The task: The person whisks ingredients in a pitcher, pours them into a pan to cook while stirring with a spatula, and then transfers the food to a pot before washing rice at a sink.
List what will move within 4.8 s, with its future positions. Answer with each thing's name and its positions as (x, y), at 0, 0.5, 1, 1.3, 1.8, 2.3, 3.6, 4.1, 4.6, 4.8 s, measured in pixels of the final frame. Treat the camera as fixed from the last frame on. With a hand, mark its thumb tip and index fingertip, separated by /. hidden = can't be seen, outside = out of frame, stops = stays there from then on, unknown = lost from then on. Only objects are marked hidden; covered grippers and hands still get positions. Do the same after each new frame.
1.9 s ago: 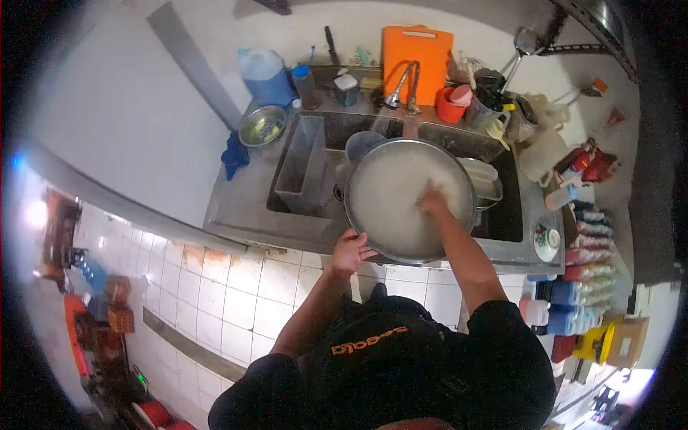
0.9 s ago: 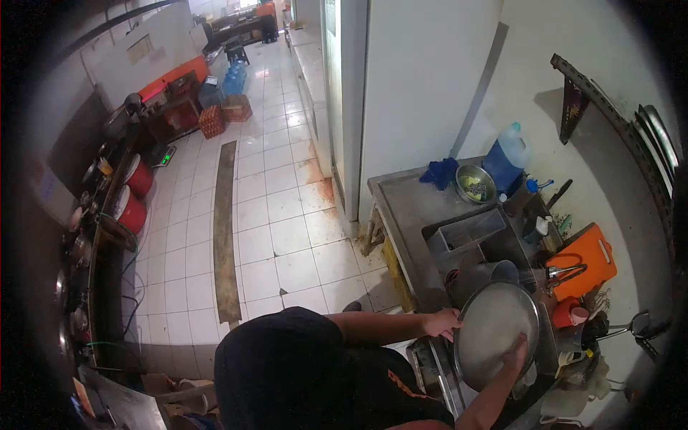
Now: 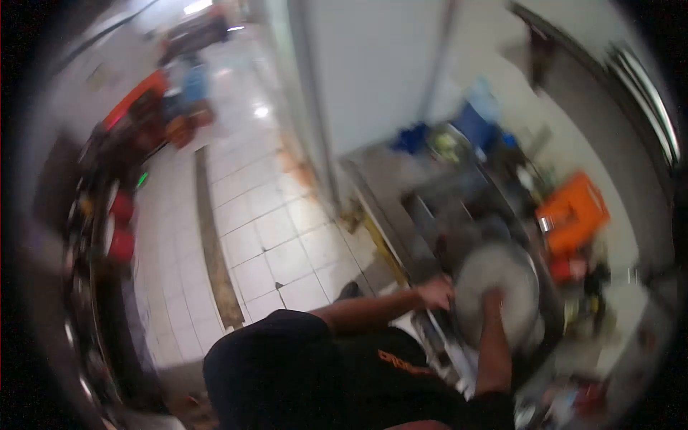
left hand: (444, 309)/(448, 305) (459, 276)/(455, 280) (464, 273)/(463, 279) (460, 271)/(460, 278) (461, 267)/(460, 270) (457, 267)/(456, 272) (461, 269)/(458, 268) (462, 267)/(457, 262) (452, 272)/(452, 262) (460, 267)/(460, 271)
right hand: (479, 288)/(488, 283) (499, 283)/(504, 284) (507, 283)/(504, 283) (516, 283)/(507, 275) (511, 296)/(511, 294) (505, 308)/(496, 312) (495, 328)/(503, 326) (478, 319)/(489, 314) (509, 298)/(503, 283) (523, 300)/(521, 290)

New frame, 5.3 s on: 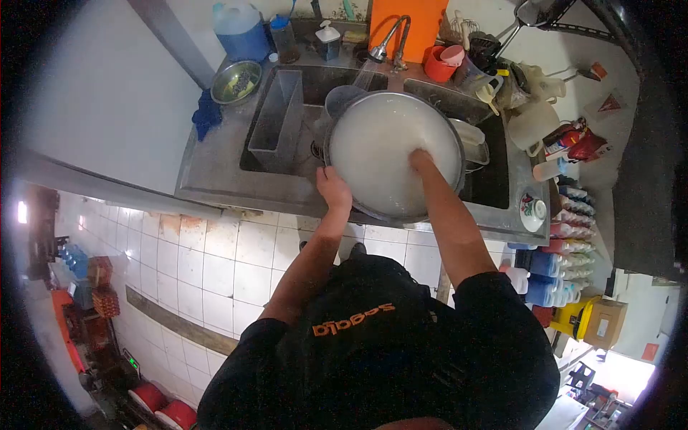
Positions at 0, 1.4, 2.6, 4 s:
large metal basin of rice: (393, 156) (395, 156) (395, 156) (422, 156)
left hand: (330, 168)/(333, 171) (329, 167)/(327, 165) (328, 163)/(329, 164) (358, 154)/(362, 164)
right hand: (407, 162)/(414, 156) (415, 124)/(399, 116) (460, 129)/(459, 124) (471, 178)/(476, 170)

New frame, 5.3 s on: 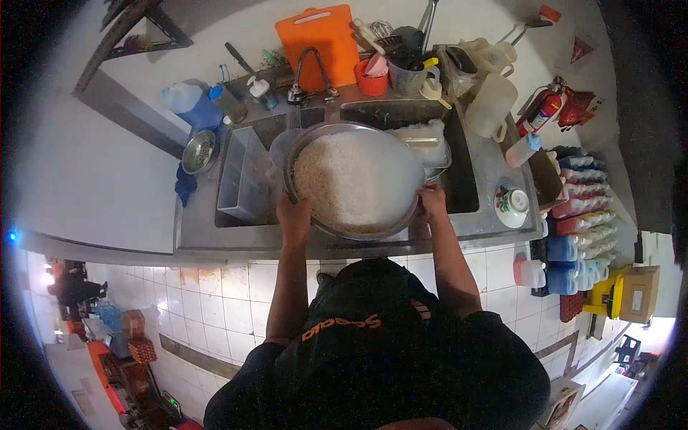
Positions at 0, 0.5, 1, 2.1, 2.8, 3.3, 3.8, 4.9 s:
large metal basin of rice: (354, 180) (354, 180) (360, 184) (359, 189) (354, 196) (337, 189) (330, 186) (331, 192)
left hand: (307, 196)/(300, 189) (307, 195)/(299, 192) (309, 195)/(302, 191) (312, 203)/(307, 200) (305, 224)/(301, 217) (288, 218)/(286, 214) (287, 208)/(284, 207) (286, 233)/(283, 229)
right hand: (418, 189)/(425, 185) (416, 187)/(413, 186) (419, 190)/(419, 187) (421, 196)/(422, 190) (421, 197)/(423, 190) (402, 191)/(409, 181) (291, 94)/(296, 84) (312, 91)/(313, 87)

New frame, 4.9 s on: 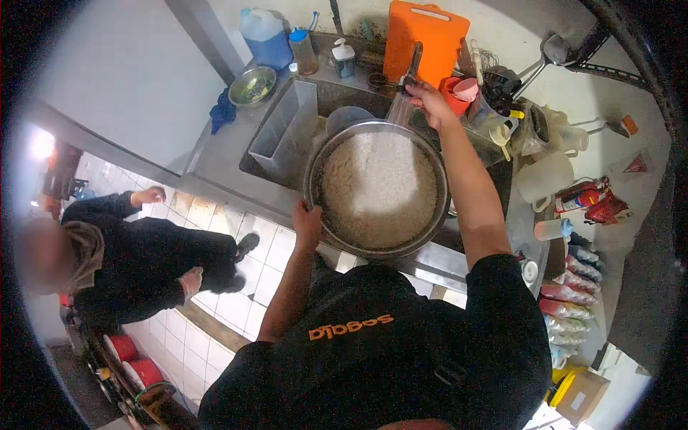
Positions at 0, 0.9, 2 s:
right hand: (409, 86)/(408, 82) (483, 195)/(493, 192) (208, 337)/(216, 332)

